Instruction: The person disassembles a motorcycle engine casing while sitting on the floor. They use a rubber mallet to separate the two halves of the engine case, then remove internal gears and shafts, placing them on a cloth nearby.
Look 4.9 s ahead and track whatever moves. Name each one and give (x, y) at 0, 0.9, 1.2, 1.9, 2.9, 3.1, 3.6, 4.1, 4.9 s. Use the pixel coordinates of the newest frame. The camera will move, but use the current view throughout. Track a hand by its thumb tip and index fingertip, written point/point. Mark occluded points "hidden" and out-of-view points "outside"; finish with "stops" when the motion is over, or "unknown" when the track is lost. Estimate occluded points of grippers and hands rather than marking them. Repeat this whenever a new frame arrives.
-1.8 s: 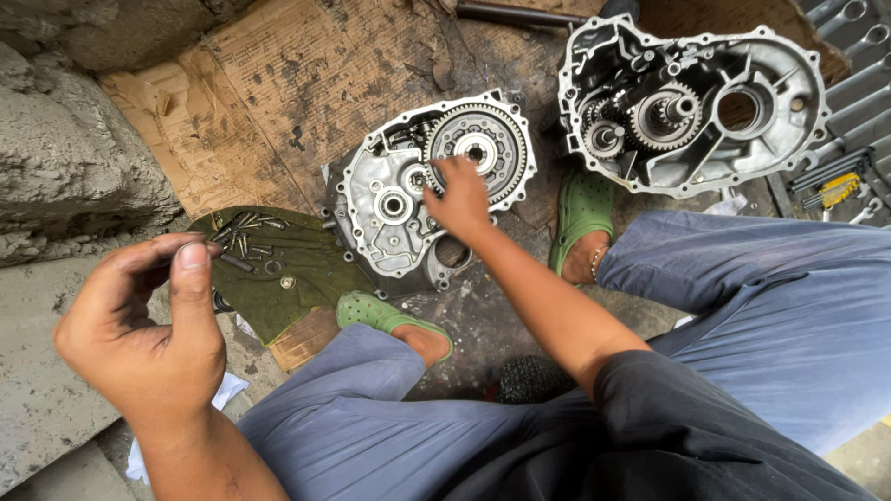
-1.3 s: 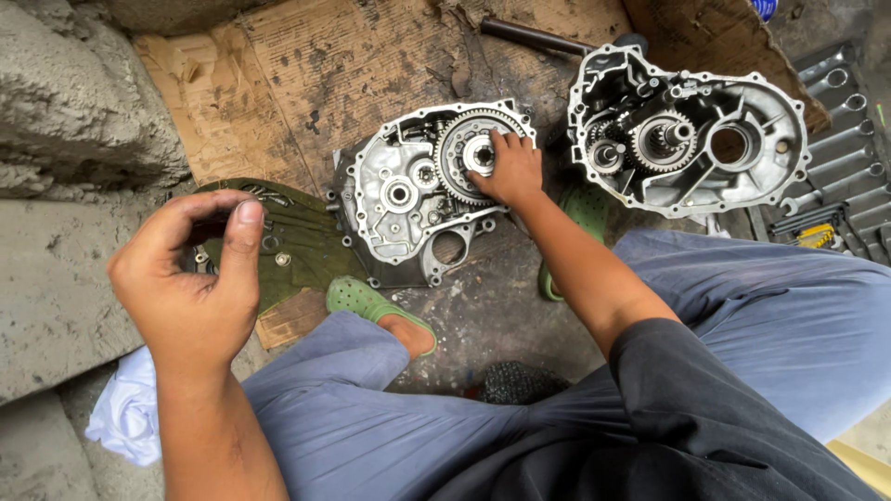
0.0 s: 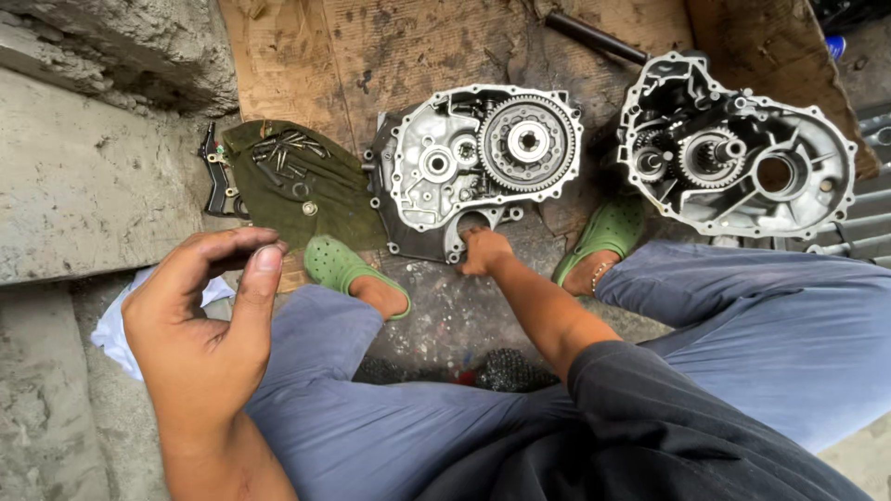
silver engine case half with ribbed bell housing: (466, 173) (461, 166) (460, 165) (477, 182) (468, 98) (468, 103) (455, 119) (455, 103) (437, 126)
large differential ring gear: (528, 142) (528, 142) (528, 142) (543, 118) hidden hidden hidden hidden hidden
left hand: (266, 254)/(260, 245) (292, 226)/(296, 215) (301, 216)/(304, 205) (372, 216)/(363, 206) (434, 76)/(405, 59) (425, 72)/(400, 62) (424, 149)/(377, 149) (454, 172)/(427, 139) (392, 200)/(383, 132)
right hand: (456, 269)/(462, 233) (456, 206)/(449, 203) (449, 204)/(440, 209) (496, 209)/(505, 219) (490, 94)/(491, 87) (482, 80)/(486, 84) (483, 85)/(471, 95) (467, 71)/(454, 79) (442, 120)/(448, 115)

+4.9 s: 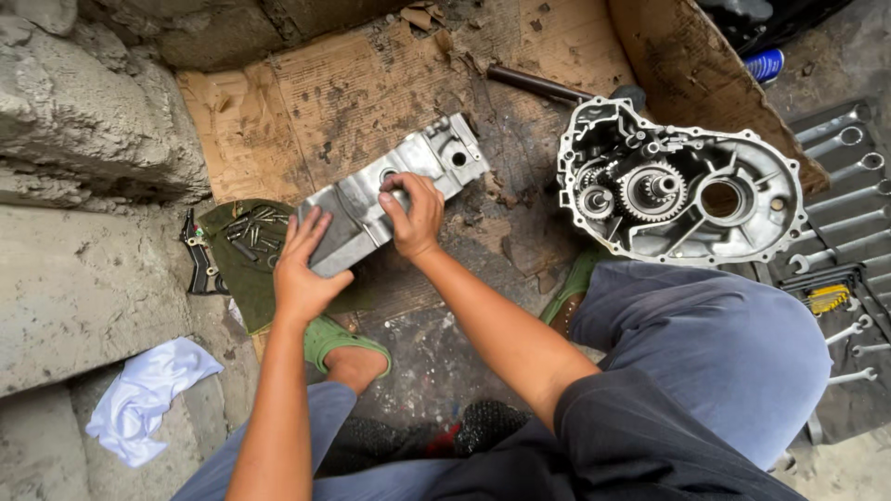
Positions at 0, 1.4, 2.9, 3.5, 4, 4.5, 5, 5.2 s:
silver engine case half with ribbed bell housing: (383, 198) (373, 226) (373, 226) (373, 226) (373, 226) (373, 226) (376, 212) (371, 214)
black rubber mallet: (560, 89) (560, 89) (459, 253) (473, 280) (496, 262) stops
long flat steel pry bar: hidden (783, 297) (783, 297) (783, 297) (783, 297) (761, 239) (727, 150) (673, 196)
left hand: (346, 273)/(329, 214) (461, 170)/(453, 156) (466, 280)/(449, 279) (495, 321)/(471, 307) (495, 318)/(470, 298) (440, 288)/(420, 288) (370, 248)/(344, 215) (341, 268)/(326, 231)
right hand: (377, 198)/(386, 191) outside (755, 329)/(788, 333) (733, 335)/(766, 344) (769, 346)/(792, 361) outside outside/(844, 119) (710, 174)/(647, 181)

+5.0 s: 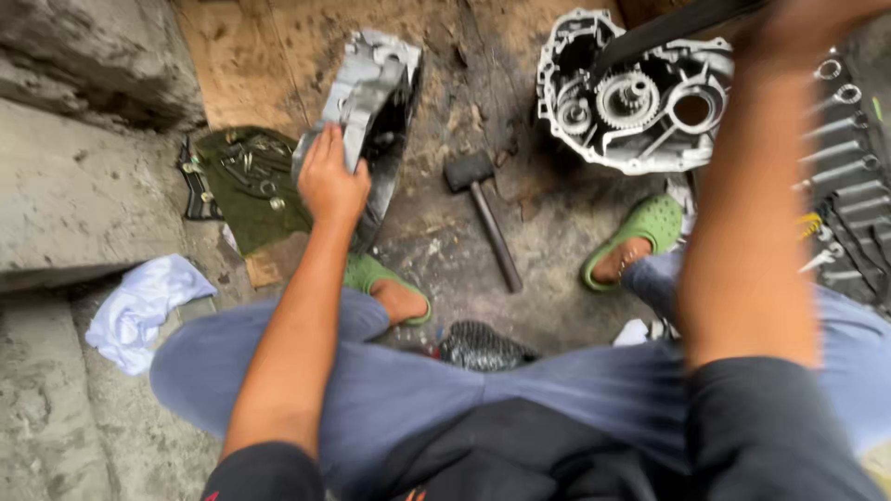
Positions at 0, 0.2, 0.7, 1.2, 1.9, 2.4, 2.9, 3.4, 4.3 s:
black rubber mallet: (483, 212) (483, 212) (483, 212) (483, 212) (483, 212) (483, 212) (483, 212) (483, 212) (481, 231)
long flat steel pry bar: (682, 25) (635, 82) (601, 186) (530, 195) (503, 225) (489, 215) (499, 217) (499, 209) (506, 207)
left hand: (356, 162)/(330, 125) (327, 179)/(313, 138) (459, 204)/(459, 158) (494, 183)/(488, 170) (485, 214)/(485, 205) (471, 203)/(470, 196) (478, 203)/(480, 195) (480, 198)/(478, 187) (501, 194)/(495, 188)
right hand: outside (668, 56)/(612, 71) (563, 162)/(532, 151) (572, 173)/(535, 161) (539, 211)/(507, 191) (522, 198)/(493, 182) (530, 196)/(502, 185) (531, 184)/(498, 177) (480, 261)/(501, 239)

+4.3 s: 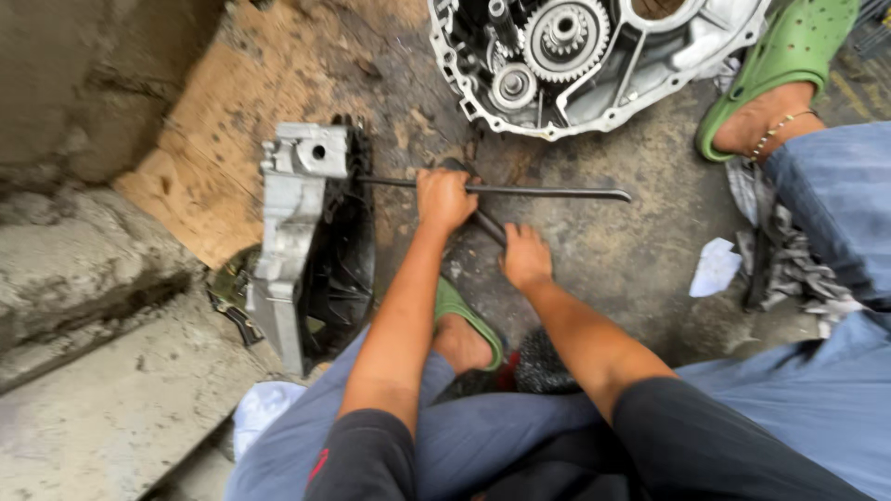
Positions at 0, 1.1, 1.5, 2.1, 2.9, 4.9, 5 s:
black rubber mallet: (484, 223) (636, 225) outside outside outside hidden hidden
long flat steel pry bar: (494, 189) (480, 158) (483, 154) (477, 150) (480, 148) (430, 211) (416, 199)
left hand: (479, 185)/(470, 182) (478, 166)/(471, 150) (477, 164)/(469, 157) (471, 156)/(466, 146) (469, 156)/(463, 147) (442, 262)/(437, 270) (436, 262)/(428, 267)
right hand: (498, 255)/(508, 221) (681, 237)/(638, 260) outside/(850, 264) outside outside (657, 154)/(631, 55) (473, 220)/(449, 133)

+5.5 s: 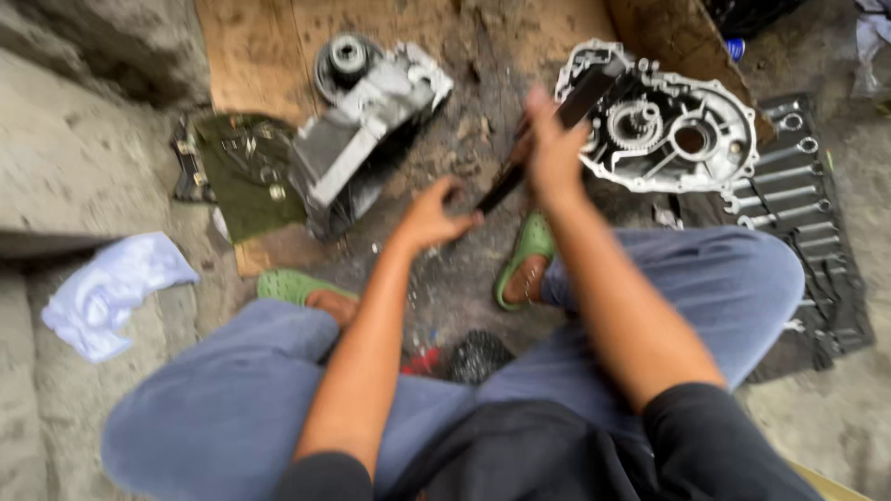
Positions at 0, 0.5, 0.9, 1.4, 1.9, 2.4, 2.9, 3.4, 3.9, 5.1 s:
silver engine case half with ribbed bell housing: (369, 136) (369, 136) (370, 135) (368, 139) (363, 145) (370, 151) (397, 173) (432, 205) (443, 211) (382, 227)
long flat steel pry bar: (543, 143) outside hidden hidden hidden hidden hidden hidden hidden hidden
left hand: (477, 218)/(461, 186) (365, 134)/(321, 108) (352, 201)/(295, 182) (344, 208)/(300, 199) (337, 223)/(309, 224) (303, 221)/(286, 213) (299, 196)/(294, 179) (369, 271)/(354, 270) (408, 295)/(388, 295) (313, 280)/(310, 299)
right hand: (541, 93)/(538, 122) (837, 157)/(834, 188) (616, 308)/(631, 318) (864, 50)/(865, 45) (413, 133)/(408, 83) (416, 145)/(428, 124) (443, 202)/(441, 164) (476, 198)/(475, 173) (480, 187)/(478, 165) (347, 166)/(357, 153)

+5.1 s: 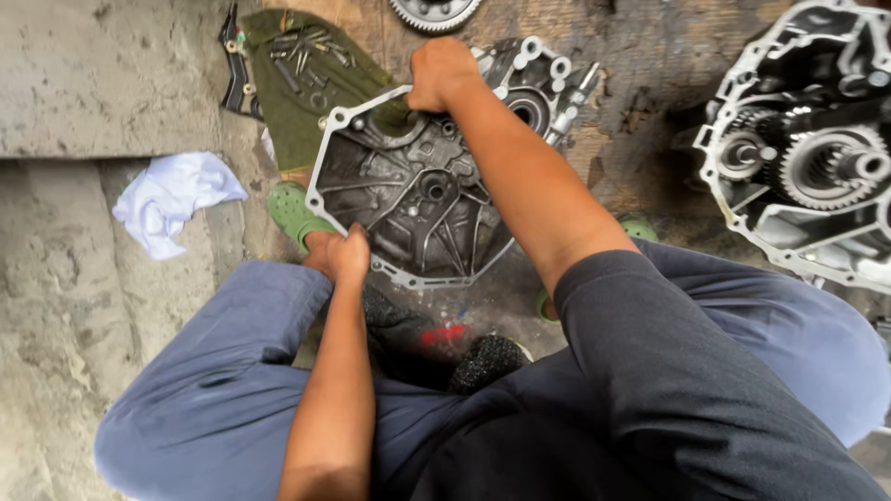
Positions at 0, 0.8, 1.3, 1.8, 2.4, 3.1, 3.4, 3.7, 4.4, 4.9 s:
silver engine case half with ribbed bell housing: (443, 174) (451, 177) (448, 174) (451, 174) (458, 183) (453, 172) (448, 171) (450, 170) (449, 175) (441, 169)
left hand: (359, 220)/(355, 235) (372, 229)/(369, 237) (368, 221)/(367, 229) (373, 222)/(374, 230) (388, 238)/(386, 250) (374, 225)/(371, 237) (367, 212)/(365, 225) (368, 209)/(369, 223) (367, 210)/(370, 225) (358, 207)/(357, 226)
right hand: (412, 96)/(429, 78) (427, 101)/(444, 87) (419, 98)/(441, 83) (426, 98)/(444, 81) (436, 105)/(441, 81) (426, 100)/(434, 78) (420, 95)/(430, 76) (420, 95)/(430, 76) (410, 103)/(425, 83) (433, 96)/(441, 49)

